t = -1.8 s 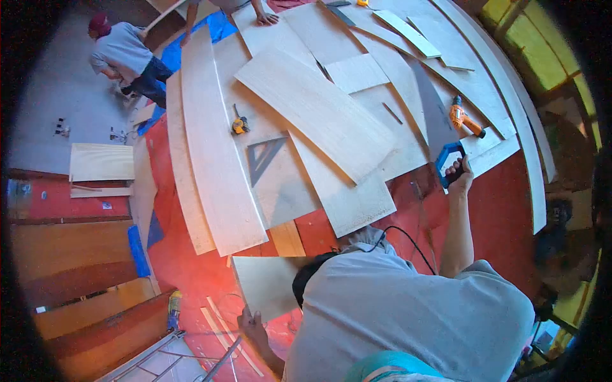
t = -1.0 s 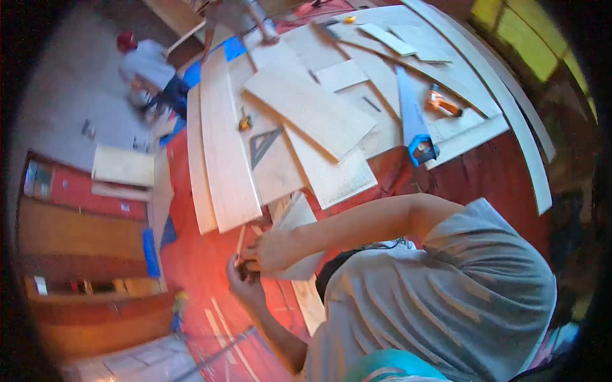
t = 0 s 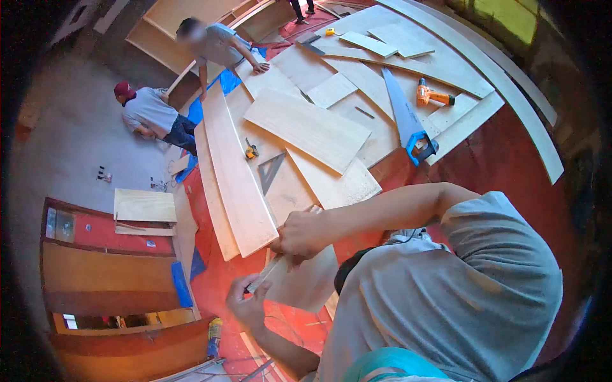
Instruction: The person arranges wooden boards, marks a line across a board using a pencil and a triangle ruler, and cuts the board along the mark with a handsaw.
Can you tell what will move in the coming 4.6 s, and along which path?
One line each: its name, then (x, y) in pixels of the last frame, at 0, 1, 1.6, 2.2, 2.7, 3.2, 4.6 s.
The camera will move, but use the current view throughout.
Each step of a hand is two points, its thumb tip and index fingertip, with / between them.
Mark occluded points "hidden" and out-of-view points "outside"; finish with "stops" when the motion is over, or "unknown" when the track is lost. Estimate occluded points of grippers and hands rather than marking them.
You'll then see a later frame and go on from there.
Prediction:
short wide plywood board: (298, 269) (300, 149) (325, 126) (315, 126) stops
left hand: (268, 282)/(254, 280) (252, 286)/(250, 282) (211, 336)/(122, 263) (234, 195)/(189, 114) (296, 217)/(299, 216) (320, 213)/(325, 215) (328, 182)/(329, 185)
right hand: (298, 270)/(288, 250) (380, 138)/(379, 143) (376, 135)/(379, 136) (360, 143)/(360, 158) (348, 141)/(350, 157) (348, 144)/(350, 157) (346, 139)/(352, 151)

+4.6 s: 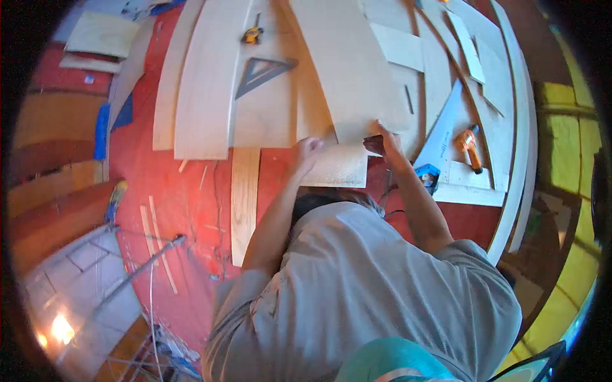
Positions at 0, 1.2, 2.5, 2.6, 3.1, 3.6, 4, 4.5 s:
long plywood plank: (208, 62) (208, 62) (208, 62) (208, 62) (215, 50) (214, 44) (201, 43) (178, 77)
left hand: (321, 142)/(319, 144) (350, 138)/(342, 145) (271, 166)/(271, 165) (230, 160)/(233, 163) (211, 149)/(221, 148) (203, 154)/(213, 154) (181, 155)/(191, 154) (170, 193)/(179, 193)
right hand: (379, 121)/(371, 133) (400, 126)/(410, 131) (395, 137)/(404, 143) (392, 141)/(400, 146) (300, 169)/(303, 171) (297, 130)/(300, 135) (260, 126)/(265, 131) (207, 115)/(217, 119)

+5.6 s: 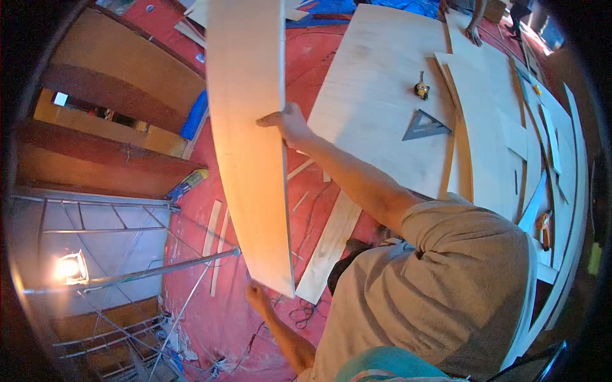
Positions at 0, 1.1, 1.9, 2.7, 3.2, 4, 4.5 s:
short wide plywood board: (483, 134) (483, 134) (483, 134) (473, 146) (467, 149) (367, 140) (322, 182)
long plywood plank: (249, 134) (233, 189) (339, 124) (344, 70) stops
left hand: (257, 284)/(253, 283) (206, 367)/(193, 360) (330, 209)/(338, 208) (412, 163)/(417, 178) (449, 184)/(441, 182) (307, 218)/(313, 219) (291, 244)/(296, 246)
right hand: (260, 124)/(257, 115) (262, 172)/(241, 176) (372, 87)/(368, 81) (505, 172)/(508, 185) (480, 188)/(483, 198) (415, 116)/(433, 127) (300, 147)/(314, 130)

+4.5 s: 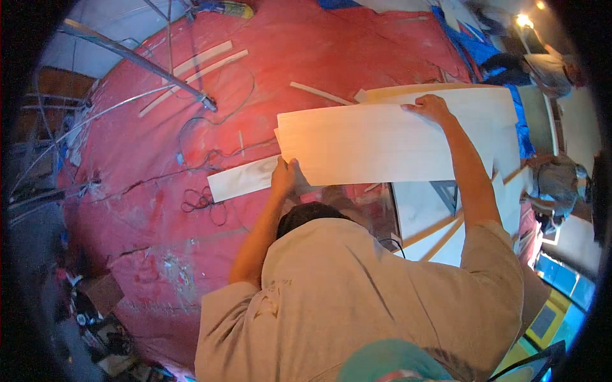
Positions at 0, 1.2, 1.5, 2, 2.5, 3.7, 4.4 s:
short wide plywood board: (373, 143) (358, 139) (358, 141) (347, 140) (353, 128) (376, 132) (389, 156)
left hand: (295, 158)/(292, 162) (296, 169)/(288, 172) (296, 170)/(289, 174) (280, 142)/(275, 137) (264, 132)/(268, 120) (355, 125)/(359, 120) (384, 137)/(379, 124)
right hand: (404, 109)/(425, 114) (370, 120)/(377, 92) (368, 122)/(376, 93) (360, 175)/(361, 183) (324, 163)/(322, 170) (303, 198)/(305, 198) (326, 222)/(330, 220)

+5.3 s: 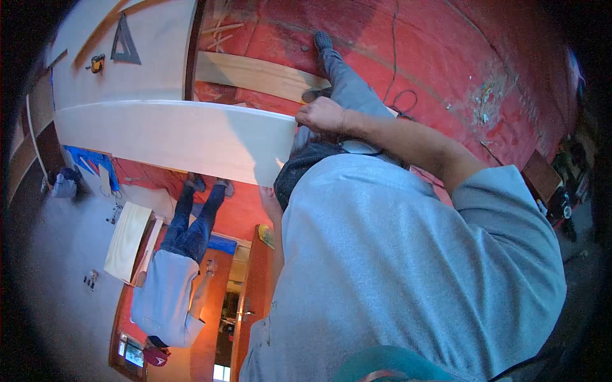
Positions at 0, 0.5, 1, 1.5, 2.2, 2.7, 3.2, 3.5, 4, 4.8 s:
short wide plywood board: (206, 137) (215, 141) (220, 138) (227, 149) (224, 156) (225, 144) (208, 138) (197, 137) (186, 143) (180, 143)
left hand: (272, 182)/(262, 181) (279, 184)/(259, 186) (283, 186)/(260, 182) (296, 188)/(286, 183) (293, 185)/(284, 175) (295, 184)/(290, 175) (246, 185)/(244, 182) (220, 169)/(219, 169) (172, 166)/(171, 169) (146, 159)/(145, 169)
right hand: (306, 125)/(306, 121) (301, 131)/(300, 127) (305, 126)/(306, 119) (307, 152)/(299, 141) (301, 154)/(303, 138) (306, 142)/(311, 135) (278, 142)/(284, 129) (220, 133)/(229, 122) (140, 118)/(142, 114) (123, 100)/(124, 95)

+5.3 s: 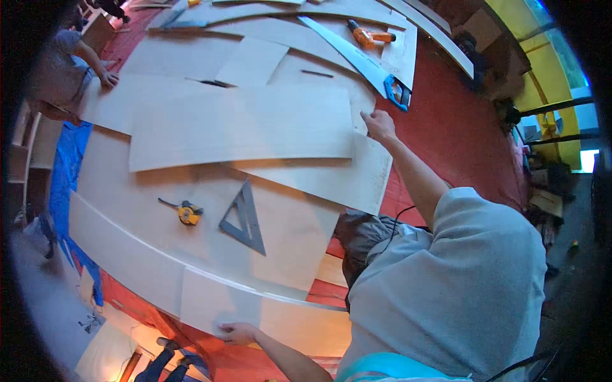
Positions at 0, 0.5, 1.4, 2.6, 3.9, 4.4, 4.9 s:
short wide plywood board: (258, 317) (258, 317) (258, 317) (258, 317) (270, 312) (285, 305) (287, 310)
dark pencil: (317, 74) (315, 72) (171, 313) hidden hidden hidden hidden
left hand: (218, 327)/(215, 336) (224, 320)/(217, 328) (217, 302)/(207, 320) (217, 301)/(208, 318) (274, 335)/(269, 341) (307, 330)/(306, 336) (315, 327)/(312, 338)
right hand: (364, 112)/(372, 110) (324, 78)/(326, 75) (167, 308)/(170, 306) (164, 321)/(164, 317) (302, 299)/(306, 289) (328, 299)/(325, 291) (353, 173)/(352, 160)

